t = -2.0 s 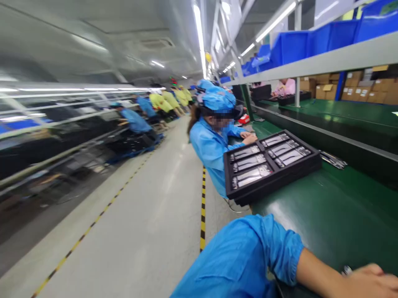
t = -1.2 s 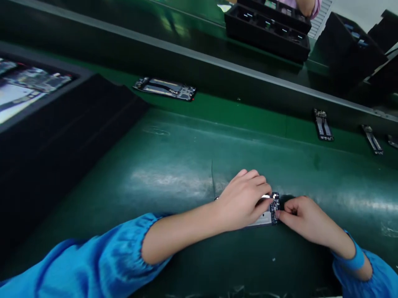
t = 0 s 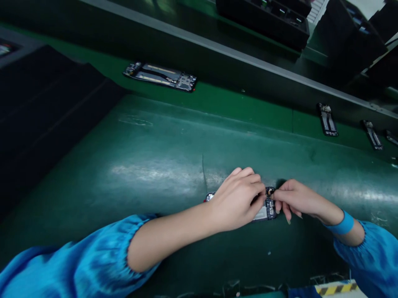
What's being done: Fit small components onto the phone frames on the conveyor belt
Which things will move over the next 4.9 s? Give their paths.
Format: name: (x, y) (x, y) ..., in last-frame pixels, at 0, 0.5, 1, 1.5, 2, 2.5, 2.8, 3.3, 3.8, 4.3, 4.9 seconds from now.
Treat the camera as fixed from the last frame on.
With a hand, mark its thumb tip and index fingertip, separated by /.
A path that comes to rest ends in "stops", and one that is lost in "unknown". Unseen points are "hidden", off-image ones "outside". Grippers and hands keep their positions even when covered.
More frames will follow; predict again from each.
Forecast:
open phone frame with black flex cable: (250, 207) (251, 210) (250, 212) (253, 207) (254, 207) (255, 207) (253, 208) (242, 209) (243, 209) stops
thin black pick tool: hidden hidden (301, 205) (292, 195) (286, 189) (278, 184) stops
left hand: (265, 194)/(259, 202) (266, 189)/(264, 194) (264, 189)/(271, 185) (262, 222)/(273, 195) (261, 222)/(271, 196) (260, 220)/(266, 199) (260, 220)/(266, 200) (227, 190)/(229, 192) (229, 191)/(230, 196) (231, 191)/(232, 196) (260, 185)/(264, 192)
right hand: (271, 197)/(277, 214) (271, 197)/(277, 211) (285, 190)/(278, 202) (280, 195)/(281, 209) (278, 185)/(281, 201) (271, 194)/(278, 209) (272, 194)/(277, 209) (272, 195)/(276, 210) (269, 196)/(275, 209) (271, 196)/(274, 208) (271, 194)/(273, 206)

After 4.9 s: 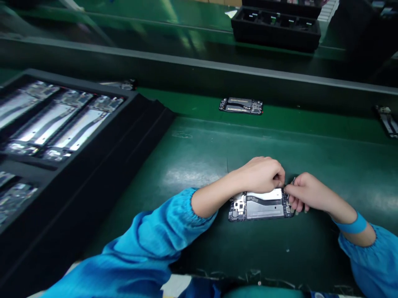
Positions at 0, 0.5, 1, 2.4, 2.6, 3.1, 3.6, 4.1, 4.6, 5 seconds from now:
open phone frame with black flex cable: (262, 204) (308, 203) hidden hidden hidden (332, 109) (334, 116) stops
open phone frame with black flex cable: (241, 106) (241, 106) (241, 106) (241, 106) (241, 106) (267, 110) (262, 164) (267, 185) stops
left hand: (276, 183)/(279, 190) (281, 184)/(282, 185) (285, 181)/(286, 184) (287, 181)/(289, 184) (288, 176)/(290, 175) (257, 118)/(256, 89) (262, 180)/(250, 152) (268, 169)/(267, 153) stops
right hand: (288, 193)/(289, 204) (296, 181)/(287, 181) (291, 180)/(290, 187) (294, 180)/(298, 190) (299, 174)/(303, 184) (325, 122)/(324, 126) (316, 159)/(315, 151) (280, 166)/(281, 176) stops

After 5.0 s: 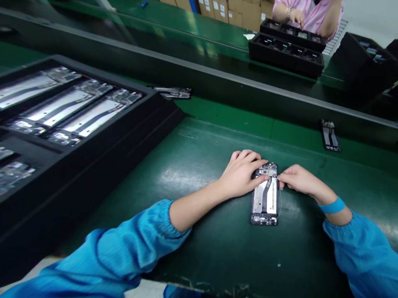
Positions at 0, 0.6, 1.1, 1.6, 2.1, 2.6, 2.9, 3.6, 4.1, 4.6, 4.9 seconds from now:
open phone frame with black flex cable: (266, 194) (269, 201) (264, 213) (265, 212) (263, 210) (263, 211) (263, 211) (262, 211) (261, 212) (266, 209) (267, 209)
thin black pick tool: hidden hidden hidden hidden hidden hidden hidden hidden hidden (301, 221) (302, 203)
left hand: (269, 178)/(269, 163) (272, 188)/(266, 176) (282, 199)/(280, 196) (281, 203)/(276, 206) (281, 207)/(276, 211) (279, 207)/(274, 214) (279, 206)/(274, 213) (283, 200)/(280, 204) (280, 204)/(284, 200) (274, 237)/(286, 208) (274, 237)/(286, 207)
right hand: (279, 179)/(281, 189) (299, 183)/(300, 198) (283, 225)/(297, 232) (287, 215)/(295, 233) (284, 209)/(292, 228) (288, 213)/(292, 227) (289, 214)/(292, 226) (288, 214)/(292, 226) (301, 199)/(294, 213) (292, 212)/(297, 232) (294, 197)/(297, 216)

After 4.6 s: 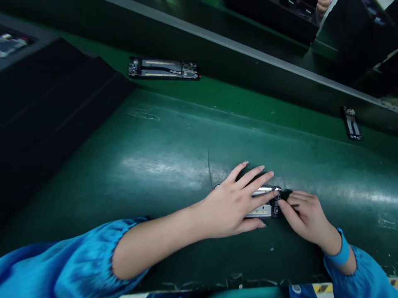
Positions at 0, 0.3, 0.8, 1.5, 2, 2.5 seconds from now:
open phone frame with black flex cable: (256, 202) (257, 202) (256, 202) (250, 203) stops
thin black pick tool: (294, 206) (294, 189) (293, 184) (284, 181) stops
left hand: (266, 224)/(278, 194) (265, 225)/(278, 193) (263, 221)/(276, 194) (252, 204)/(258, 189) (236, 185)/(236, 191) (254, 182)/(255, 190)
right hand: (284, 198)/(289, 216) (286, 183)/(289, 201) (285, 179)/(287, 197) (278, 193)/(281, 208) stops

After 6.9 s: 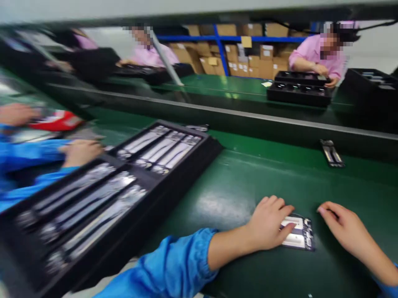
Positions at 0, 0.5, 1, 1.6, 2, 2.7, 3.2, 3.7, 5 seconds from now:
open phone frame with black flex cable: (292, 232) (292, 237) (292, 237) (291, 237) (291, 236) (290, 240) (290, 240) (292, 234) (292, 240)
left hand: (295, 227)/(294, 211) (303, 221)/(298, 225) (306, 224)/(302, 228) (306, 226)/(302, 232) (304, 224)/(300, 231) (305, 220)/(303, 223) (306, 218)/(304, 222) (306, 253)/(312, 228) (301, 259)/(309, 229)
right hand: (324, 212)/(322, 217) (313, 250)/(322, 251) (314, 234)/(318, 248) (313, 231)/(319, 248) (314, 230)/(319, 245) (314, 230)/(320, 245) (311, 228)/(320, 246) (326, 220)/(318, 228) (312, 219)/(312, 230)

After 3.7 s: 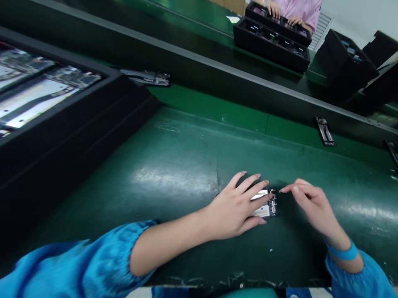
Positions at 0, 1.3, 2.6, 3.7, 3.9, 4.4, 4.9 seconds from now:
open phone frame with black flex cable: (255, 204) (254, 210) (252, 208) (246, 210) (246, 210) (249, 209) (264, 204)
thin black pick tool: hidden (284, 192) (277, 186) (278, 187) (277, 186) hidden hidden
left hand: (267, 219)/(274, 196) (262, 224)/(272, 197) (254, 209)/(259, 195) (241, 190)/(241, 197) (256, 187)/(256, 195) (262, 194)/(258, 192) (268, 190)/(265, 191)
right hand: (289, 189)/(280, 196) (276, 189)/(274, 198) (274, 198)/(277, 209) (272, 199)/(274, 211) (272, 198)/(273, 210) (284, 181)/(277, 188) (274, 189)/(272, 197)

